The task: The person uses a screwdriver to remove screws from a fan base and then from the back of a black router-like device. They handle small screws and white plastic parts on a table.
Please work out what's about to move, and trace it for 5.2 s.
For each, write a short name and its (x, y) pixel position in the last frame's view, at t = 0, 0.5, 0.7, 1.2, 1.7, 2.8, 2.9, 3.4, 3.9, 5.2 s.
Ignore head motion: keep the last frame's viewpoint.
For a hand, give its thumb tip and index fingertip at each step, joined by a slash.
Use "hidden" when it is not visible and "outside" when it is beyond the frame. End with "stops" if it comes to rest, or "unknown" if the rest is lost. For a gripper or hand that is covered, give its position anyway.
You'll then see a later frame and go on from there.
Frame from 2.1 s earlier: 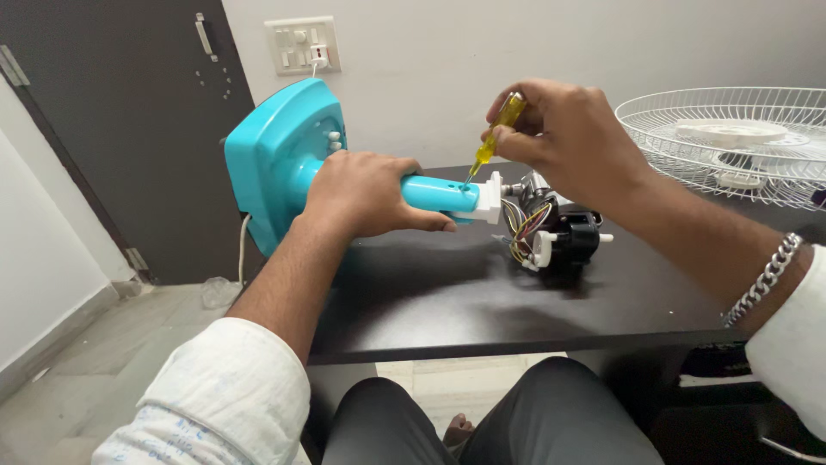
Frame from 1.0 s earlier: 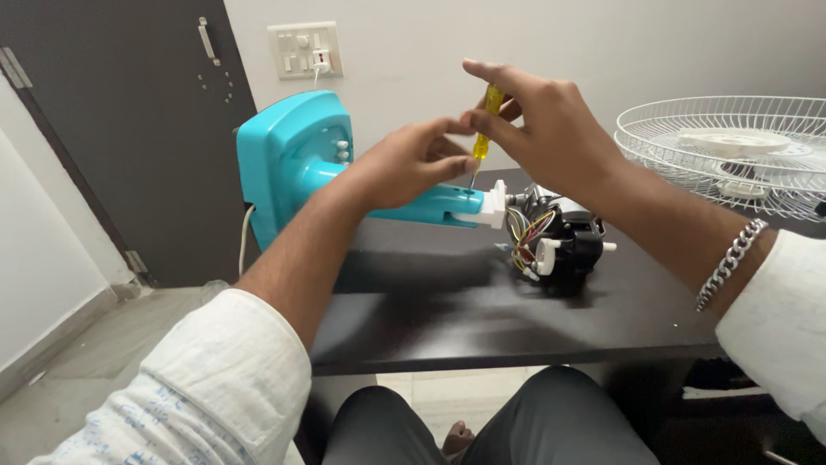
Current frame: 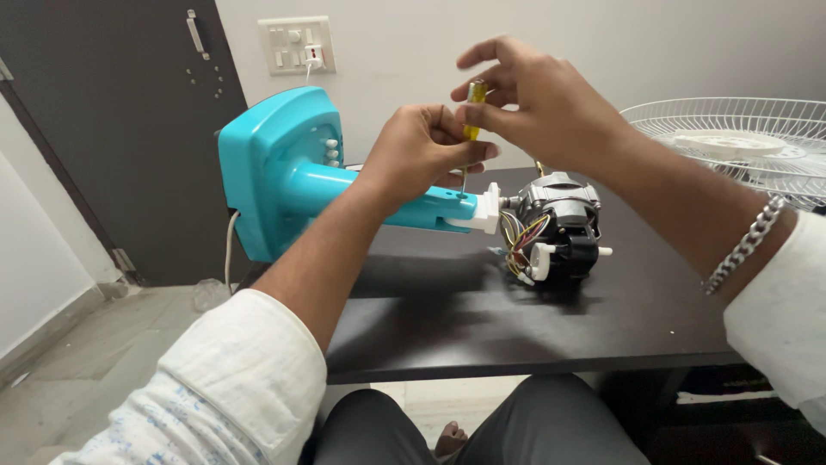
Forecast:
yellow screwdriver: (471, 130) (466, 131) (468, 136) (471, 134) (462, 131) (470, 130) (471, 132) (481, 124) (486, 124) (490, 129)
left hand: (492, 150)/(475, 149) (479, 132)/(490, 113) (485, 149)/(486, 124) (479, 148)/(484, 107) (493, 143)/(480, 82) (477, 146)/(476, 91) (477, 150)/(465, 95) (488, 147)/(460, 77) (490, 147)/(472, 83) (494, 155)/(471, 85)
right hand: (465, 108)/(463, 66) (466, 95)/(458, 87) (451, 106)/(446, 93) (456, 103)/(451, 87) (461, 115)/(452, 72) (463, 105)/(444, 77) (446, 119)/(444, 91) (457, 106)/(458, 81) (466, 103)/(458, 85) (476, 112)/(477, 62)

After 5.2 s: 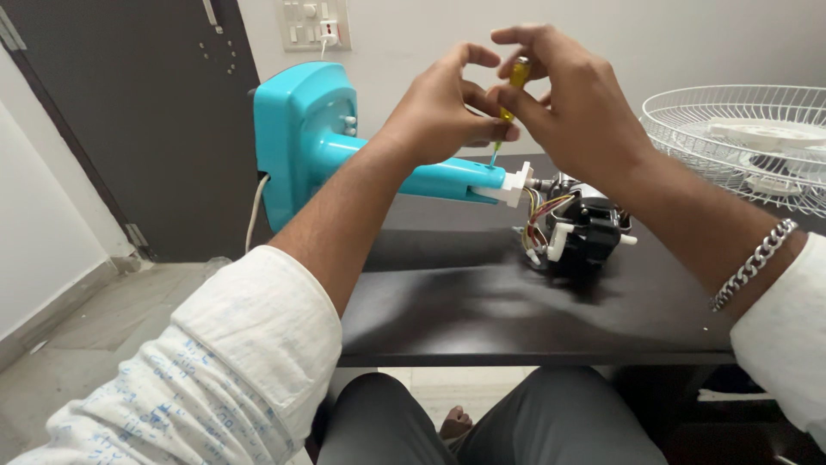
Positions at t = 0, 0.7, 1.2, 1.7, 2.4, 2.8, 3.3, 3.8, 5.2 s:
yellow screwdriver: (508, 108) (508, 107) (511, 102) (508, 102) (503, 98) (500, 98) (552, 69) (569, 138) (742, 235)
left hand: (511, 137)/(489, 63) (459, 222)/(460, 139) (482, 209)/(459, 159) (463, 229)/(464, 169) (500, 192)/(468, 134) (460, 247)/(421, 225) (447, 244)/(442, 235) (495, 206)/(484, 198) (492, 132)/(479, 114)
right hand: (496, 90)/(499, 37) (517, 83)/(511, 53) (499, 104)/(516, 51) (487, 104)/(501, 37) (502, 97)/(496, 45) (485, 99)/(503, 15) (522, 79)/(519, 71) (520, 149)/(517, 146) (697, 258)/(713, 235)

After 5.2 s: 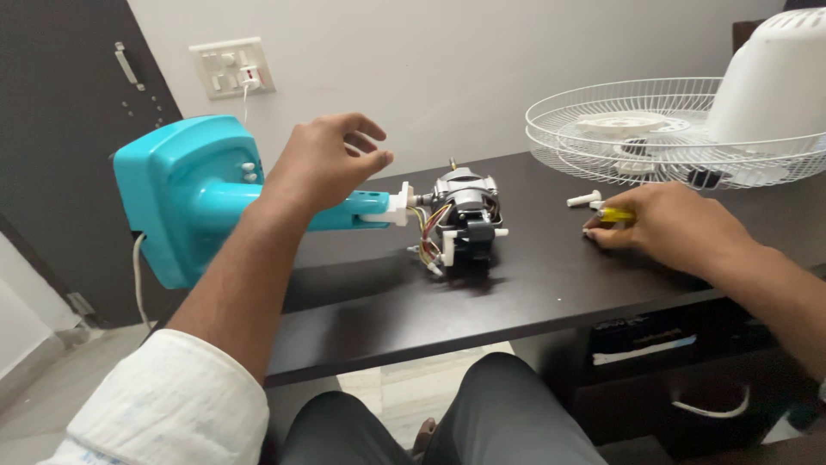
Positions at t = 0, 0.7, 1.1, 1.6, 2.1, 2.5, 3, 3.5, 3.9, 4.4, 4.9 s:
yellow screwdriver: (619, 216) (558, 203) (561, 253) (572, 244) (580, 238) stops
brass-coloured bolt: hidden hidden hidden hidden hidden hidden hidden hidden hidden (390, 186) (398, 162)
left hand: (389, 155)/(379, 139) (348, 182)/(340, 165) (341, 179)/(336, 165) (350, 170)/(344, 156) (403, 253)/(385, 261) (366, 192)/(376, 211) (363, 176)/(378, 195) (383, 182)/(387, 195) (384, 184)/(381, 196) (383, 185)/(379, 196) (401, 197)/(406, 209)
right hand: (596, 241)/(609, 218) (534, 203)/(545, 176) (586, 264)/(579, 249) (595, 253)/(583, 233) (545, 232)/(553, 203) (440, 175)/(456, 163) (413, 224)/(411, 186) (406, 221)/(396, 182) (401, 191)/(400, 182) (402, 189)/(393, 182) (405, 155)/(402, 149)

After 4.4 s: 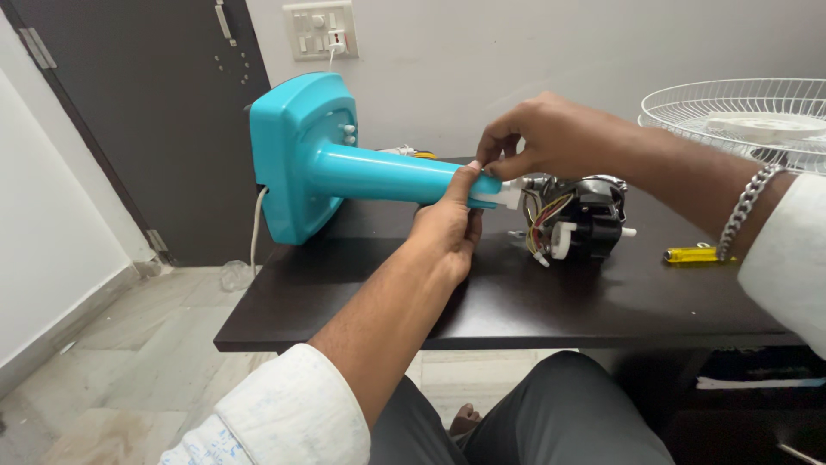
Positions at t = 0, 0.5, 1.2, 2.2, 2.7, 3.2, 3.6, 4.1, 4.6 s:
small metal nut: (702, 245) (702, 245) (702, 245) hidden hidden hidden (476, 170) (483, 177) (482, 173)
brass-coloured bolt: (484, 168) (497, 143) (736, 172) (722, 229) (673, 157) (476, 180) (486, 175) (491, 180) (491, 183)
left hand: (475, 166)/(463, 177) (499, 181)/(494, 195) (687, 224)/(707, 219) (677, 226)/(684, 231) (580, 126)/(576, 114) (469, 162)/(469, 149) (475, 170)/(469, 157) (478, 178)/(477, 164) (479, 175)/(474, 161)
right hand: (498, 173)/(487, 164) (507, 136)/(502, 130) (751, 198)/(754, 185) (727, 247)/(735, 239) (677, 180)/(688, 175) (481, 187)/(477, 166) (495, 185)/(501, 172) (496, 191)/(502, 181) (493, 197)/(506, 185)

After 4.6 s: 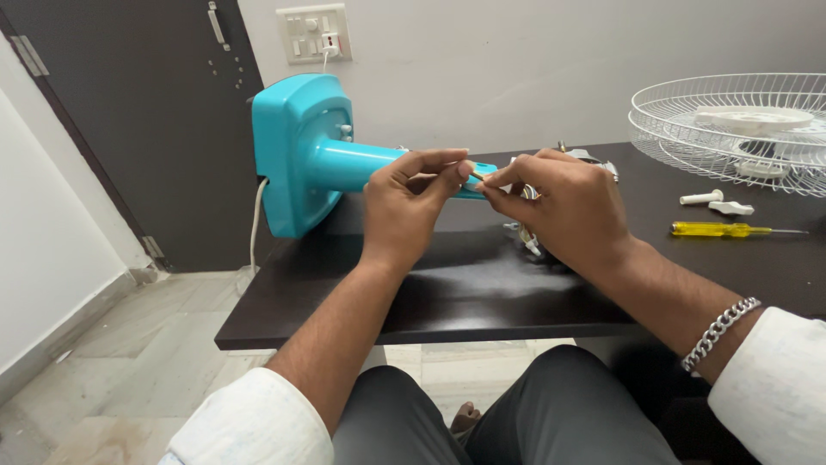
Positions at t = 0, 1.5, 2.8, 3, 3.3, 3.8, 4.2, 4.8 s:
brass-coloured bolt: (479, 177) (487, 160) (482, 161) (479, 168) (486, 175) stops
left hand: (468, 170)/(463, 156) (461, 156)/(430, 117) (479, 177)/(462, 134) (476, 176)/(459, 140) (470, 171)/(449, 143) (473, 167)/(443, 132) (466, 166)/(432, 140) (463, 165)/(429, 150)
right hand: (482, 190)/(494, 179) (488, 173)/(500, 162) (489, 173)/(496, 158) (486, 183)/(493, 171) (485, 183)/(492, 169) (482, 185)/(494, 156) (482, 185)/(499, 157) (486, 185)/(486, 164)

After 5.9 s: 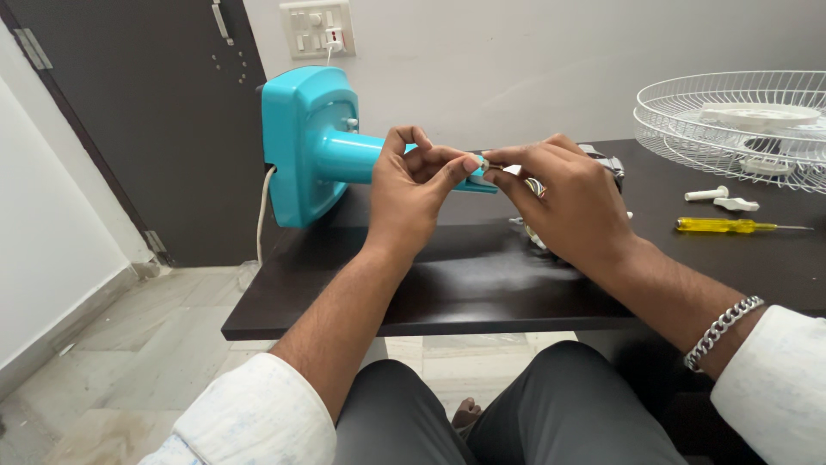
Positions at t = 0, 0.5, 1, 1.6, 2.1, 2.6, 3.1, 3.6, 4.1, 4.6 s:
small metal nut: (485, 164) (488, 166) (486, 165) (510, 147) (675, 115) (739, 173) (789, 220) (776, 216) (781, 210) hidden
brass-coloured bolt: (494, 165) (495, 166) (496, 166) (516, 148) (667, 112) (795, 181) (782, 219) (776, 216) (772, 209) hidden
left hand: (467, 157)/(429, 147) (469, 159)/(432, 149) (471, 160)/(434, 151) (495, 137)/(462, 132) (626, 99)/(602, 71) (680, 115)/(671, 79) (683, 123)/(673, 88) (655, 124)/(646, 92) (639, 125)/(630, 94) (542, 103)/(526, 74)
right hand: (488, 177)/(487, 155) (494, 177)/(503, 143) (493, 179)/(491, 160) (521, 163)/(523, 140) (672, 129)/(671, 102) (816, 196)/(821, 183) (803, 225)/(804, 214) (812, 213)/(824, 206) (801, 220)/(810, 212) (734, 236)/(740, 220)

